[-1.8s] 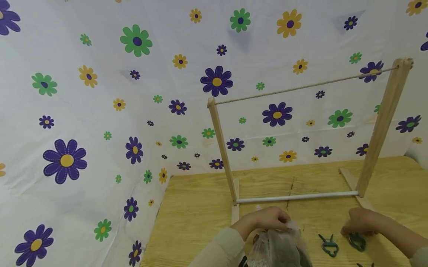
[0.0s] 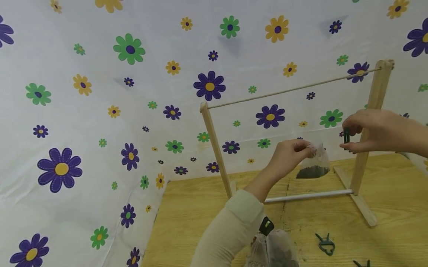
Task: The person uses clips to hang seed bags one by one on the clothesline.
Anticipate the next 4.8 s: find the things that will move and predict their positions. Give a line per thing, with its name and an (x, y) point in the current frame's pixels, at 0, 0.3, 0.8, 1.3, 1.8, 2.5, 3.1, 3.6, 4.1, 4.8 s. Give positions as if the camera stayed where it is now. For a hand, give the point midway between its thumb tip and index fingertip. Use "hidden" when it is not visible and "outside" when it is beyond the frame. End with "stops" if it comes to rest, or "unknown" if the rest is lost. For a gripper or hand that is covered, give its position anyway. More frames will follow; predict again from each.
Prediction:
mesh bag of dark green seeds: (314, 163) (322, 149) (325, 135) (328, 124) (340, 114) stops
green plastic clip: (346, 135) (350, 120) (355, 84) (363, 75) (353, 85) (350, 84) (352, 87) stops
left hand: (302, 149) (308, 133) (313, 118) (316, 108) (326, 95) (320, 104) (300, 142) (281, 174) (269, 199) (257, 230)
right hand: (325, 141) (330, 125) (345, 81) (353, 68) (344, 76) (341, 84) (353, 108) (343, 148) (332, 172) (320, 203)

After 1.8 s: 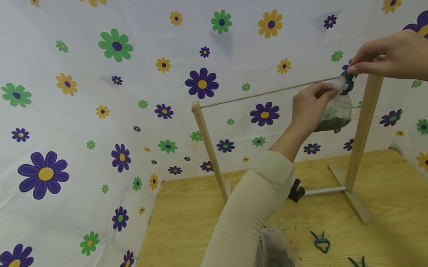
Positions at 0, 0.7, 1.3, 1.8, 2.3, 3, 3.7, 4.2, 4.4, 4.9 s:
green plastic clip: (321, 242) (321, 242) (321, 242) (321, 242) (321, 242) (321, 242) (321, 242) (322, 244) (321, 244) (313, 232)
left hand: (320, 93) (315, 102) (294, 141) (275, 173) (264, 198) (252, 229) (259, 229) (266, 230) (267, 230) (266, 220)
right hand: (338, 73) (336, 81) (348, 105) (337, 146) (326, 171) (314, 202) (303, 223) (301, 227) (301, 227) (296, 219)

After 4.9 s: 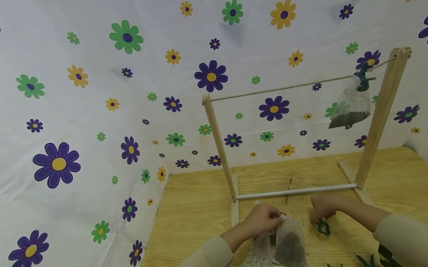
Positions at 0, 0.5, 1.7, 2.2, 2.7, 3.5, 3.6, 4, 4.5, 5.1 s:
mesh bag of brown seeds with red drawstring: (290, 242) (288, 227) (287, 190) (293, 175) (301, 157) (305, 127) (306, 126) (311, 120) (311, 118) (308, 122)
green plastic clip: (322, 227) (317, 193) (307, 155) (309, 143) (309, 121) (318, 78) (320, 78) (324, 82) (314, 90) (313, 92)
left hand: (274, 214) (277, 203) (277, 174) (281, 158) (286, 138) (289, 106) (290, 104) (294, 98) (294, 94) (294, 99)
right hand: (304, 214) (299, 189) (293, 159) (294, 146) (295, 128) (304, 81) (312, 78) (313, 77) (304, 84) (303, 89)

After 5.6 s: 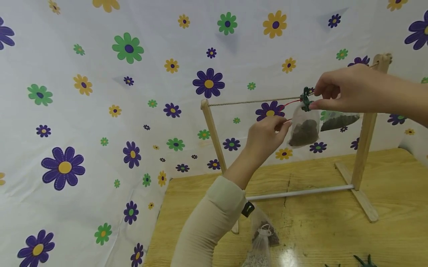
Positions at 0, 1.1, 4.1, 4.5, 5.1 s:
mesh bag of pale seeds: (258, 253) (258, 253) (260, 252) (261, 246) (265, 233)
green plastic clip: (364, 262) (364, 262) hidden hidden (333, 201)
left hand: (278, 124) (259, 185) (256, 232) (256, 223) (257, 216)
right hand: (303, 106) (311, 184) unknown

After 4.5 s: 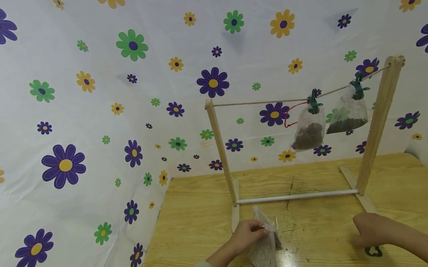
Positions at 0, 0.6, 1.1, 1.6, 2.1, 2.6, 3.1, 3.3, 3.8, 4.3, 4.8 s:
mesh bag of pale seeds: (263, 250) (268, 237) (268, 223) (263, 197) (270, 175) (273, 159) (274, 141) (273, 137) (273, 132) (273, 133) (275, 139)
green plastic clip: hidden (339, 206) (331, 191) (319, 179) (300, 162) (286, 133) (285, 103) (285, 96) (278, 102) (275, 104) (277, 109)
left hand: (258, 226) (260, 219) (257, 205) (254, 182) (260, 158) (263, 138) (261, 119) (260, 115) (259, 109) (260, 108) (261, 117)

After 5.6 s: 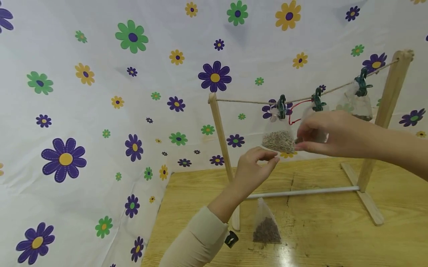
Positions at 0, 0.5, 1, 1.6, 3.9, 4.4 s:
left hand: (267, 155) (264, 182) (259, 196) (253, 201) (260, 206) (261, 204)
right hand: (285, 145) (299, 180) (302, 205) (305, 222) (310, 239) (299, 213)

